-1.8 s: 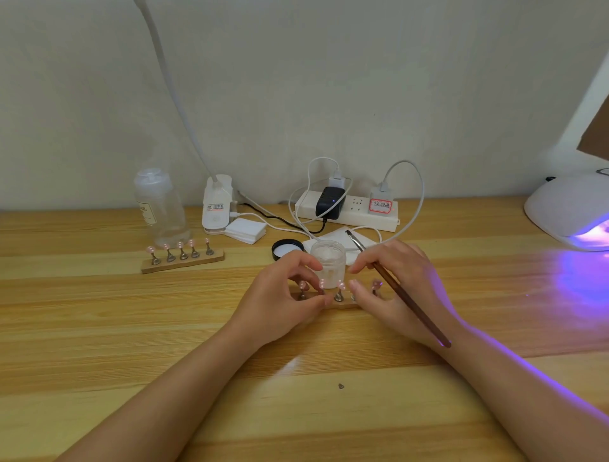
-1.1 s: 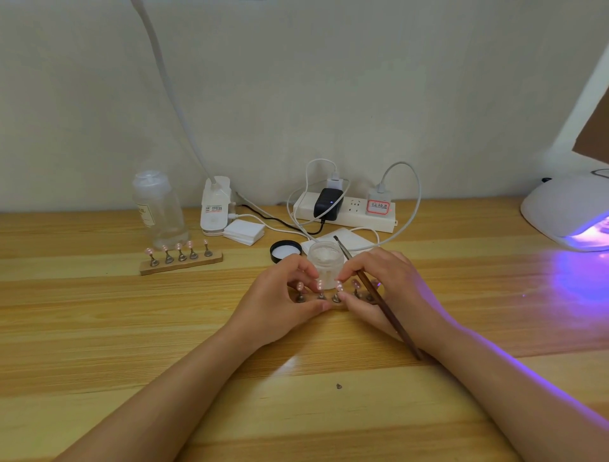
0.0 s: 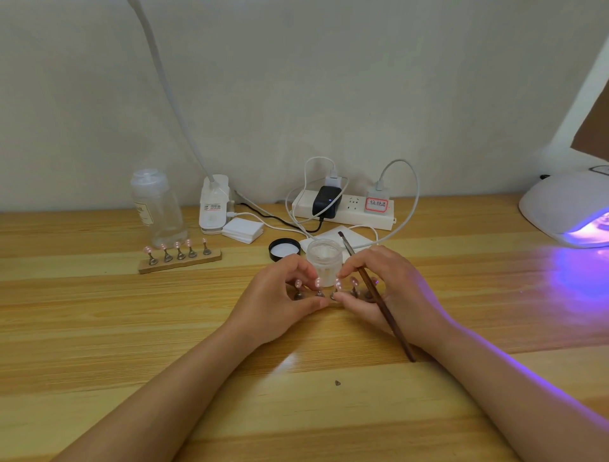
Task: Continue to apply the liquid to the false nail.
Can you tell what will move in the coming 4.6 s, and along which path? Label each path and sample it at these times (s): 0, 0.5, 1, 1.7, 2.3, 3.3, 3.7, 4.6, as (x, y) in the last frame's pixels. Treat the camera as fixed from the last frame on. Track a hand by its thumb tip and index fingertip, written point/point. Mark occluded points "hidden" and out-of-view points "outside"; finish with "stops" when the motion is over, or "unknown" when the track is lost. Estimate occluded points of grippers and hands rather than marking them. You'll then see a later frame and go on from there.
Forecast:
brown-handled nail brush: (377, 297) (393, 215) (342, 215) (388, 208) (400, 210) (402, 303) (405, 305) (420, 293)
right hand: (332, 296)/(340, 276) (346, 203)/(344, 223) (303, 226)/(330, 237) (356, 199)/(370, 213) (370, 196)/(381, 215) (372, 263)/(355, 289) (375, 264)/(358, 293) (393, 254)/(364, 289)

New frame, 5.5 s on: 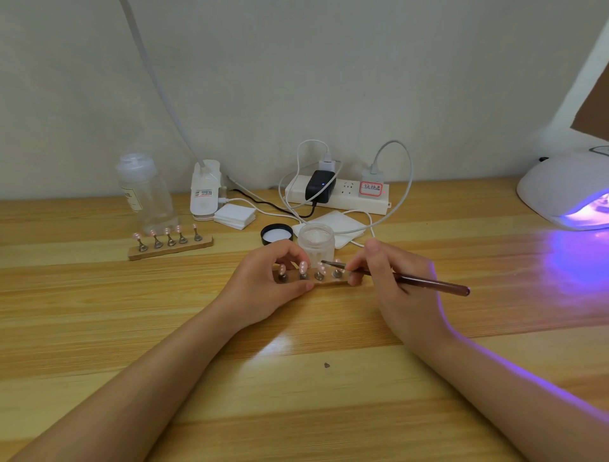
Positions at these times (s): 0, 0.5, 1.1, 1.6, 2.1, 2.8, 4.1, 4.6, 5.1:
brown-handled nail brush: (396, 277) (397, 284) (401, 283) (397, 279) (417, 279) (408, 275) (396, 273) (424, 266) (406, 237)
wooden nail display stand: (319, 279) (321, 275) (319, 271) (315, 267) stops
left hand: (313, 284)/(308, 271) (315, 279)/(312, 261) (316, 276)/(316, 255) (315, 273)/(314, 238) stops
right hand: (372, 239)/(348, 271) (375, 242)/(349, 270) (380, 241)/(351, 270) (379, 241)/(348, 263) (396, 235)/(359, 263) (389, 235)/(355, 260) (376, 232)/(346, 258) (377, 228)/(364, 262) (377, 206)/(371, 235)

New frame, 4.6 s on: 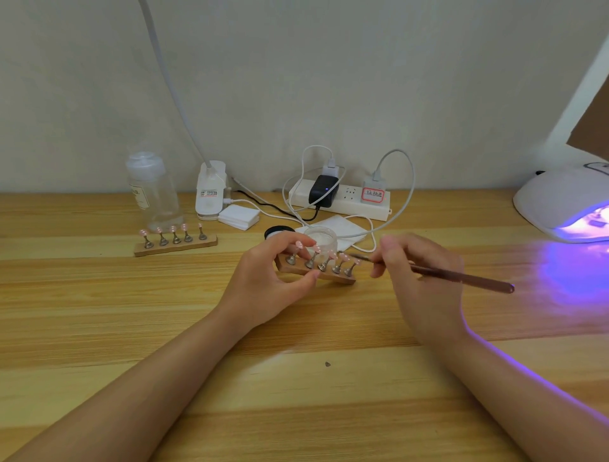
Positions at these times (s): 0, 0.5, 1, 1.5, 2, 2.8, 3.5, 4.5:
brown-handled nail brush: (425, 271) (408, 243) (420, 247) (422, 251) (425, 256) (419, 253) (402, 260) (419, 262)
wooden nail display stand: (318, 271) (318, 271) (317, 272) (318, 272) (318, 272) (326, 281) stops
left hand: (318, 273)/(318, 241) (319, 275)/(319, 242) (318, 273)/(318, 242) (318, 273)/(318, 240) (319, 274)/(319, 241) (323, 287)/(329, 252) (322, 289)/(325, 254) (322, 289)/(320, 263)
right hand: (381, 234)/(368, 266) (382, 213)/(374, 241) (389, 214)/(371, 241) (388, 218)/(363, 247) (391, 223)/(366, 256) (390, 218)/(366, 250) (376, 228)/(350, 254) (395, 224)/(364, 259)

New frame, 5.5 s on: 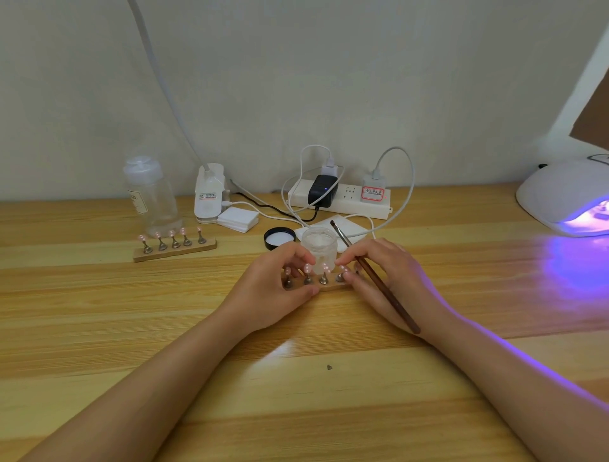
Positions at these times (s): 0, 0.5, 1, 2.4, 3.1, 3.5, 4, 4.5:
brown-handled nail brush: (375, 277) (374, 280) (371, 285) (335, 203) (379, 201) (394, 199) (392, 243) (383, 279)
pink false nail on metal holder: (342, 273) (343, 274) (338, 270) (305, 246) (304, 245) (305, 245) (306, 246) (306, 250)
left hand: (321, 288)/(318, 263) (321, 287)/(318, 263) (336, 283)/(324, 259) (309, 252)/(313, 244) (306, 253)/(311, 241) (305, 255)/(310, 244) (302, 258)/(310, 246) (303, 259)/(313, 247)
right hand: (343, 275)/(339, 264) (343, 278)/(338, 262) (331, 275)/(333, 258) (298, 207)/(323, 219) (359, 183)/(366, 200) (373, 181)/(380, 200) (356, 211)/(348, 220) (346, 238)/(325, 251)

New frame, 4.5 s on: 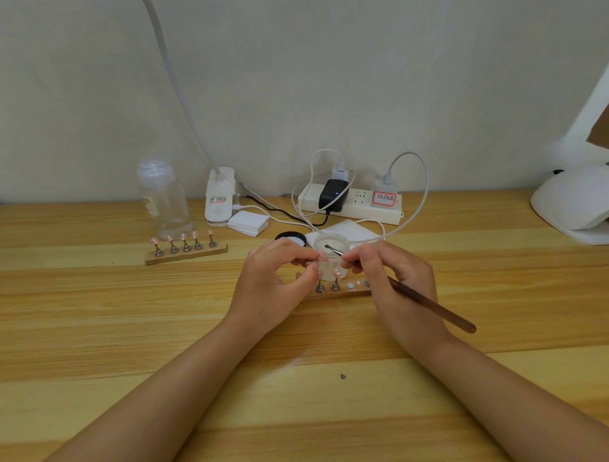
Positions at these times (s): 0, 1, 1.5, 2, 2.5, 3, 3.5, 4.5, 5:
brown-handled nail brush: (400, 288) (403, 292) (396, 286) (411, 288) (403, 292) (380, 289) (384, 293) (402, 295) (409, 290)
right hand: (362, 245)/(340, 258) (362, 248)/(337, 270) (360, 245)/(336, 259) (374, 241)/(346, 264) (362, 247)/(339, 273) (336, 261)/(332, 260) (346, 254)/(329, 268) (366, 249)/(344, 275) (377, 243)/(350, 273)

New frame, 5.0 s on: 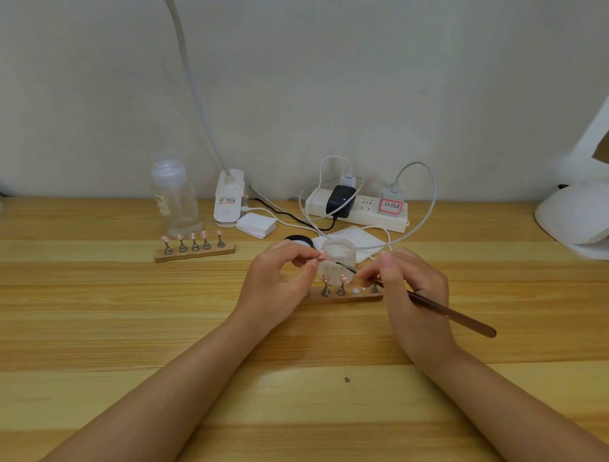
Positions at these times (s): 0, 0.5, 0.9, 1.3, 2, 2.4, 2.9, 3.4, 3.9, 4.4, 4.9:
brown-handled nail brush: (415, 297) (403, 223) (354, 219) (370, 210) (409, 206) (427, 232) (393, 295) (382, 299) (383, 300) (387, 299) (394, 305)
right hand: (385, 250)/(357, 278) (360, 199)/(378, 232) (324, 210)/(342, 237) (342, 192)/(351, 224) (383, 187)/(384, 214) (416, 183)/(385, 225) (369, 250)/(344, 267) (363, 252)/(336, 267) (362, 256)/(337, 269) (367, 253)/(340, 269) (369, 254)/(342, 279)

